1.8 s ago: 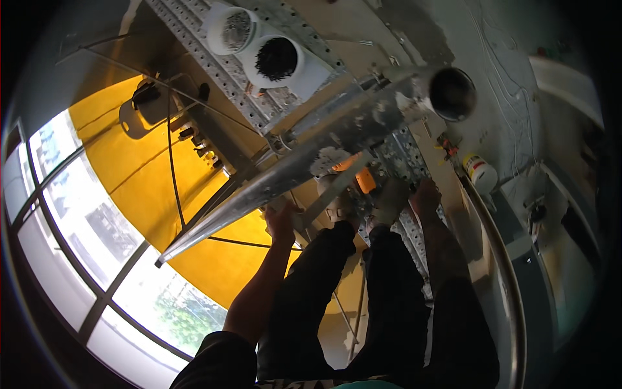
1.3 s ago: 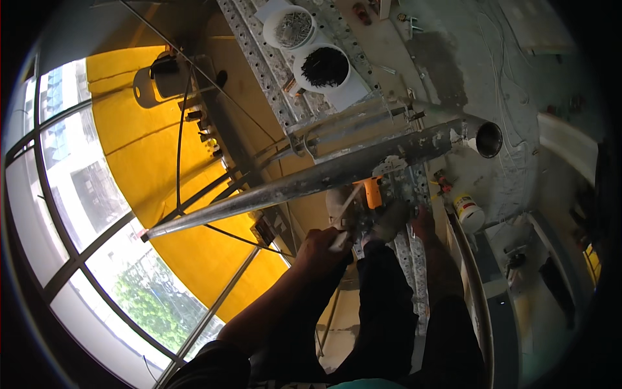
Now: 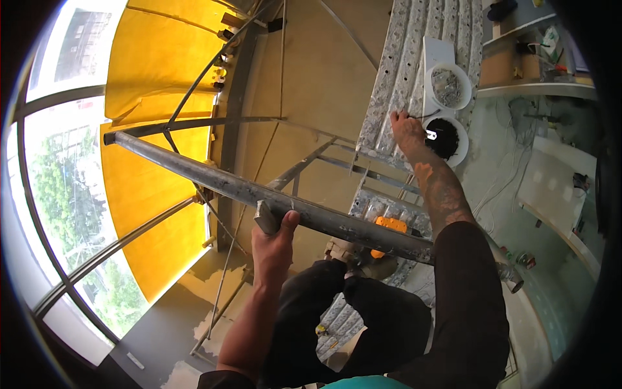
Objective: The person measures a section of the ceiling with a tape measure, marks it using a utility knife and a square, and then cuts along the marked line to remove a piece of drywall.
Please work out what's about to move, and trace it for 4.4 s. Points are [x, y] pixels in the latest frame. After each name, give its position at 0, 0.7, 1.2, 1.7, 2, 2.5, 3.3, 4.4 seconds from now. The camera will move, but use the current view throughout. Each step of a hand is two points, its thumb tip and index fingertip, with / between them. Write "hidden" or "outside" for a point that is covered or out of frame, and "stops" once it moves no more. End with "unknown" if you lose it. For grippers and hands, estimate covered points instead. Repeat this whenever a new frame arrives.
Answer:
metal try square: [266, 218] [288, 258] [326, 336] [240, 334] hidden hidden [267, 55] hidden
yellow tape measure: [428, 134] outside outside outside outside outside hidden hidden
left hand: [294, 208]/[293, 215] [335, 273]/[318, 263] [377, 363]/[363, 333] [251, 352]/[233, 330] [211, 316]/[199, 300] [216, 302]/[192, 248] outside/[277, 32] unknown
right hand: [401, 125]/[397, 111] outside/[472, 371] unknown

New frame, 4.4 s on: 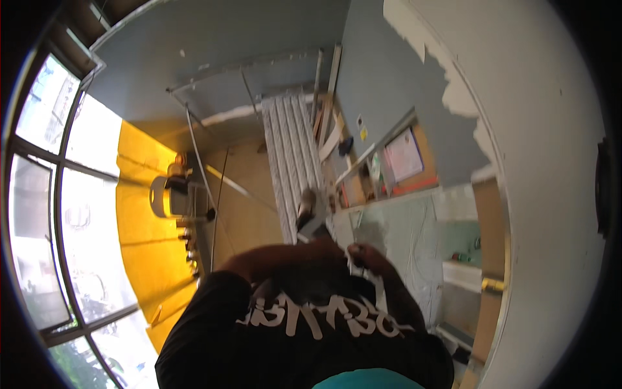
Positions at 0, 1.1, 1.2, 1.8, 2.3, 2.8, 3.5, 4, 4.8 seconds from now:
metal try square: [312, 227] [295, 95] [295, 85] [301, 66] hidden hidden hidden outside outside
yellow tape measure: [354, 253] [330, 111] [328, 106] [331, 81] [329, 75] [325, 67] outside outside hidden
left hand: [337, 262]/[336, 256] [323, 106]/[322, 108] [322, 97]/[322, 100] [322, 80]/[328, 79] [318, 71]/[320, 74] [324, 44]/[323, 48] outside outside unknown
right hand: [352, 248]/[348, 251] [324, 105]/[325, 111] [325, 100]/[327, 106] [325, 80]/[330, 82] [324, 70]/[327, 78] [326, 79]/[329, 80] outside outside unknown

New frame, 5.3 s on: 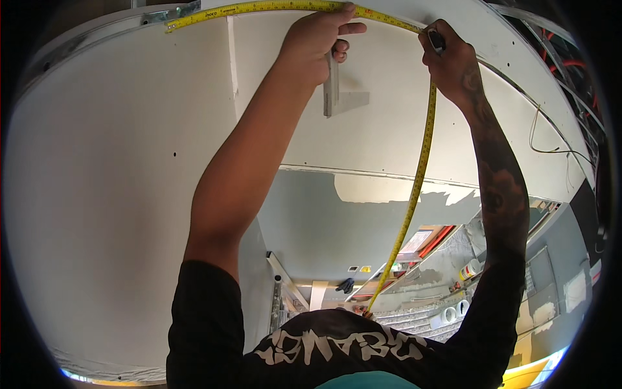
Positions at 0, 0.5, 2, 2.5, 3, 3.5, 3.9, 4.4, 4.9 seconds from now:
metal try square: [335, 101] [344, 94] [337, 93] [338, 94] [324, 105] [327, 100] [327, 93] [328, 92] [322, 93]
yellow tape measure: [413, 28] [372, 31] [372, 31] [369, 32] [365, 45] [357, 32] [361, 26] [293, 6] [297, 6]
silver utility knife: [435, 40] [444, 230] [483, 228] [477, 190] [448, 198] [420, 105] [444, 92] [371, 52] [320, 25]
left hand: [350, 11]/[351, 19] [353, 9]/[359, 17] [353, 10]/[358, 18] [355, 11]/[364, 20] [352, 20]/[357, 29] [344, 11]/[348, 17] [346, 11]/[350, 18] [356, 10]/[362, 17] [359, 7]/[366, 16]
right hand: [421, 34]/[428, 38] [461, 201]/[443, 202] [473, 243]/[476, 224] [473, 231]/[479, 189] [450, 241]/[439, 198] [445, 134]/[435, 137] [459, 122]/[441, 109] [372, 81]/[386, 35] [329, 55]/[334, 14]

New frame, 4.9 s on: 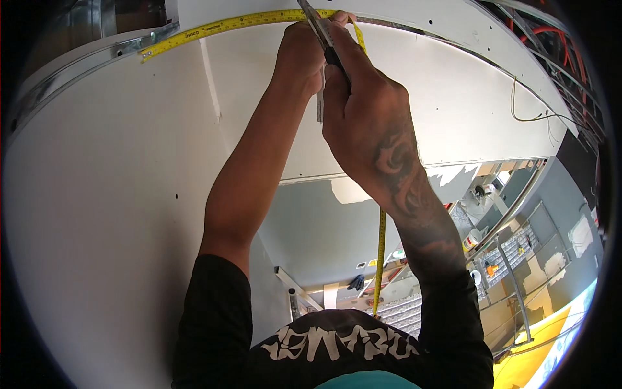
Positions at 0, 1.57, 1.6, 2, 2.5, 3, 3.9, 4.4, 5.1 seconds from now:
metal try square: [320, 105] [327, 137] [325, 140] [332, 223] [335, 273] [339, 174] [282, 41] [277, 45] [284, 53]
yellow tape measure: [282, 17] [362, 77] [364, 86] [371, 237] hidden hidden hidden hidden hidden
silver utility knife: [323, 37] [464, 83] [472, 96] [473, 209] [422, 221] [380, 203] [321, 28] [314, 31] [325, 37]
left hand: [347, 12]/[353, 20] [355, 65]/[359, 72] [357, 76]/[361, 83] [378, 263]/[377, 262] [337, 236]/[335, 244] [261, 118]/[276, 122] outside outside outside
right hand: [336, 68]/[335, 24] [445, 109]/[463, 69] [470, 129]/[487, 89] [470, 234]/[469, 220] [414, 239]/[416, 230] [362, 221]/[366, 213] [284, 44]/[296, 48] [280, 54]/[289, 52] [285, 53]/[291, 47]

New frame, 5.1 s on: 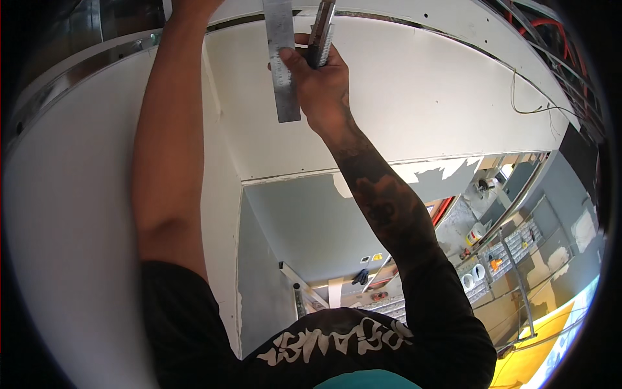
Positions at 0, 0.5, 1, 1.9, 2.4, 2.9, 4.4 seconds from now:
metal try square: [282, 51] [283, 53] [284, 53] [281, 55] [282, 57] [283, 58] [286, 85]
left hand: outside outside outside outside outside [241, 17]/outside [246, 19]/outside
right hand: [283, 50]/[289, 44] [284, 50]/[290, 42] [286, 49]/[292, 42] [284, 48]/[287, 34] [286, 48]/[289, 33] [284, 48]/[288, 36] [294, 22]/outside

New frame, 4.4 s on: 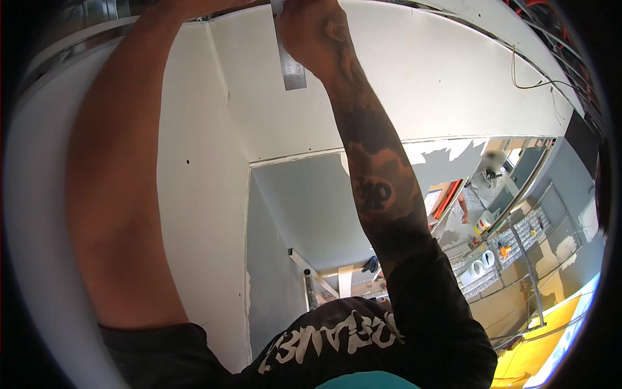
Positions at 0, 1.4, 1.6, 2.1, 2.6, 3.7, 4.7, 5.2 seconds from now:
metal try square: [291, 58] [291, 51] [292, 61] [288, 37] [293, 53] [290, 46] outside [273, 2]
right hand: outside outside [296, 24]/[299, 3] outside outside outside [288, 56]/[305, 42] [290, 54]/[302, 43]

